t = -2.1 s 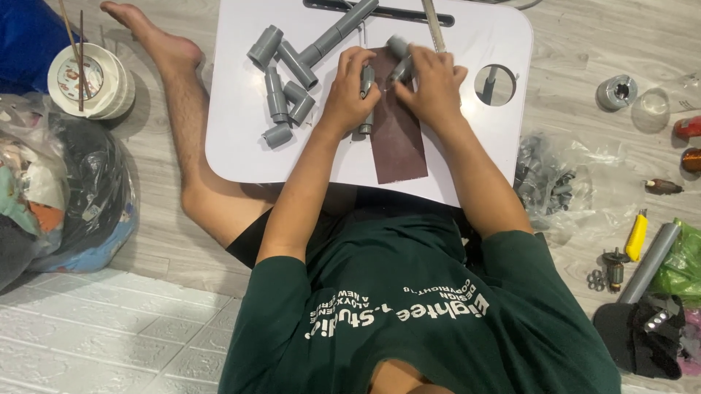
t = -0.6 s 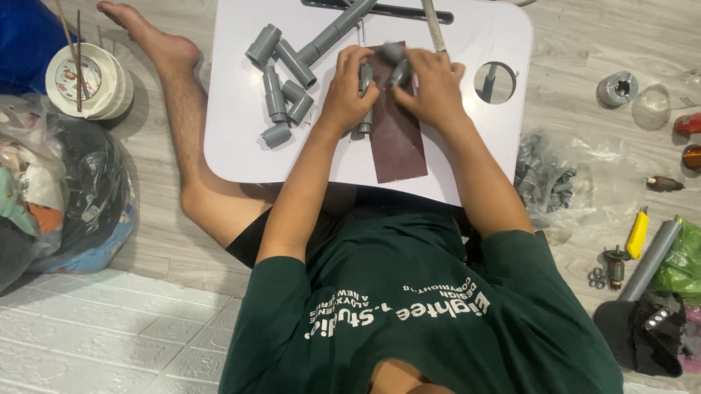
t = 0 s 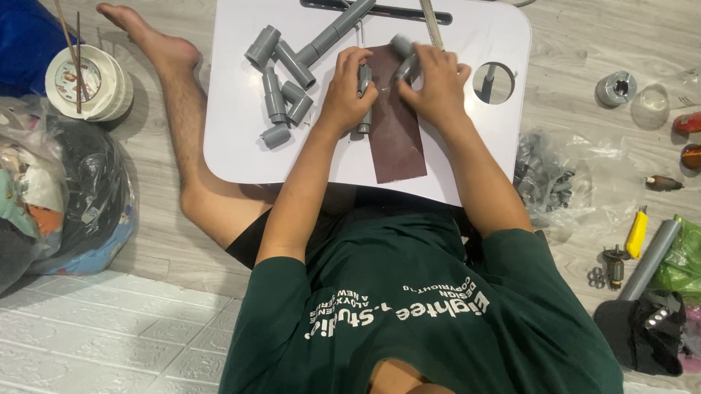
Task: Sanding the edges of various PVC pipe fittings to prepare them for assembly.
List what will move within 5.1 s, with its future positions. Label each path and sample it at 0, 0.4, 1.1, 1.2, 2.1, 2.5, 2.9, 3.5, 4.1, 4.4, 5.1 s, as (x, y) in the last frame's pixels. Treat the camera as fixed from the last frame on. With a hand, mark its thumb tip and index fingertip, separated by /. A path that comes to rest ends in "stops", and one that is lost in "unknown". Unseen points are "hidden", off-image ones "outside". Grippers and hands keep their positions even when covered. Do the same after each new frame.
gray PVC elbow fitting: (409, 57) (401, 65) (396, 68) (408, 59) (416, 57) stops
gray straight PVC fitting with side hole: (365, 97) (365, 98) (364, 98) (364, 98) (369, 114) (368, 105) (399, 67) (392, 101) (399, 104) (400, 110) (393, 118)
left hand: (369, 88)/(371, 54) (369, 89)/(371, 55) (369, 90)/(371, 55) (369, 90)/(371, 55) (367, 84)/(376, 61) (364, 78)/(372, 55) (364, 78)/(368, 49) (377, 82)/(376, 69) stops
right hand: (402, 82)/(413, 44) (402, 92)/(407, 51) (399, 95)/(399, 55) (405, 85)/(415, 43) (376, 98)/(389, 83) (366, 122)/(372, 96) (394, 89)/(399, 63) (390, 125)/(380, 87) (399, 126)/(390, 98) (424, 125)/(407, 101) (408, 135)/(392, 103)

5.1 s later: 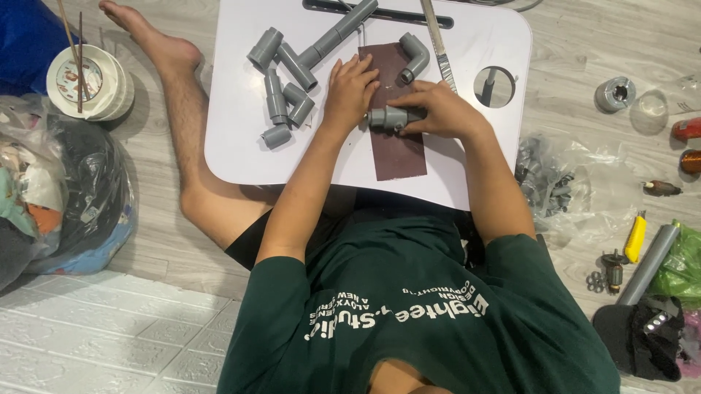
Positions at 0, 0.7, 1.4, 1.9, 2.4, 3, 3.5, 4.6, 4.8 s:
gray straight PVC fitting with side hole: (392, 118) (396, 121) (395, 130) (396, 118) (392, 138) (390, 141) (385, 141) (394, 131) (382, 159)
right hand: (407, 136)/(391, 104) (412, 138)/(398, 108) (408, 148)/(395, 116) (409, 137)/(404, 112) (408, 151)/(395, 129) (390, 157)/(387, 132) (391, 157)/(381, 132) (399, 151)/(398, 121) (392, 174)/(379, 150)

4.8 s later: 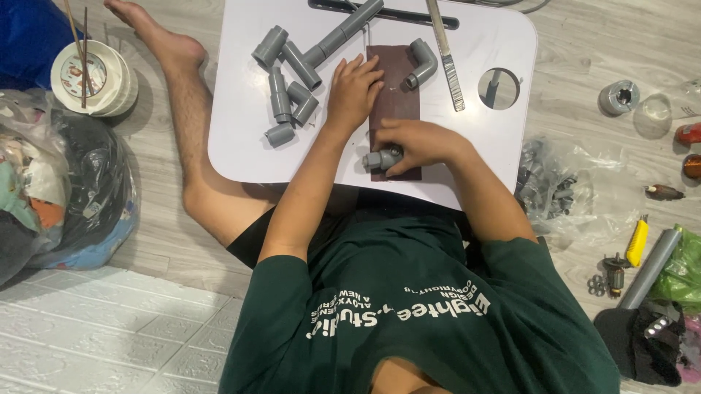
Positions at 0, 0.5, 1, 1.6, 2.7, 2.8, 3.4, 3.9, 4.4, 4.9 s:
gray straight PVC fitting with side hole: (384, 159) (391, 136) (405, 108) (393, 129) (400, 120) (394, 132) (405, 113) (400, 121) (410, 101) (394, 123)
right hand: (394, 174)/(381, 150) (396, 156)/(386, 127) (404, 129)/(399, 97) (395, 147)/(388, 118) (397, 139)/(400, 112) (396, 151)/(391, 121) (400, 132)/(408, 107) (399, 137)/(398, 112) (403, 117)/(410, 92) (392, 141)/(392, 112)

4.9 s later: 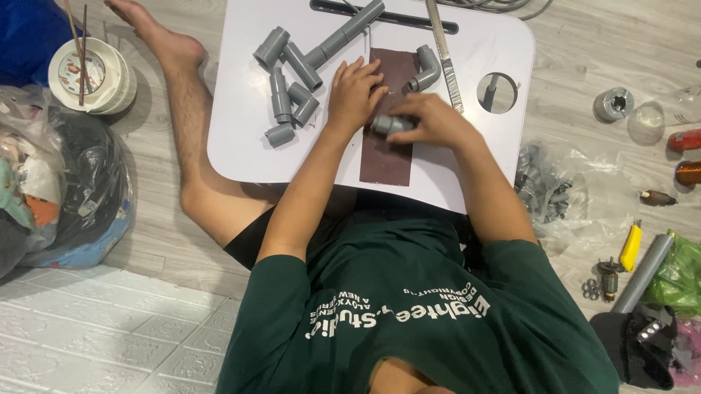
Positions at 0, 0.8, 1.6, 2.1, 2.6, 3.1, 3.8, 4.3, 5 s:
gray straight PVC fitting with side hole: (393, 125) (392, 134) (396, 127) (396, 125) (404, 113) (400, 126) (402, 111) (401, 113) (391, 136)
left hand: (384, 90)/(381, 81) (385, 89)/(382, 79) (385, 89)/(381, 80) (384, 90)/(381, 80) (383, 90)/(380, 80) (383, 90)/(381, 82) (379, 94)/(386, 89) (377, 102)/(387, 105) (381, 102)/(392, 105)
right hand: (391, 142)/(391, 114) (394, 152)/(387, 122) (394, 143)/(392, 116) (395, 142)/(394, 114) (401, 129)/(402, 102) (402, 142)/(398, 115) (401, 128)/(396, 99) (399, 132)/(401, 106) (391, 154)/(386, 128)

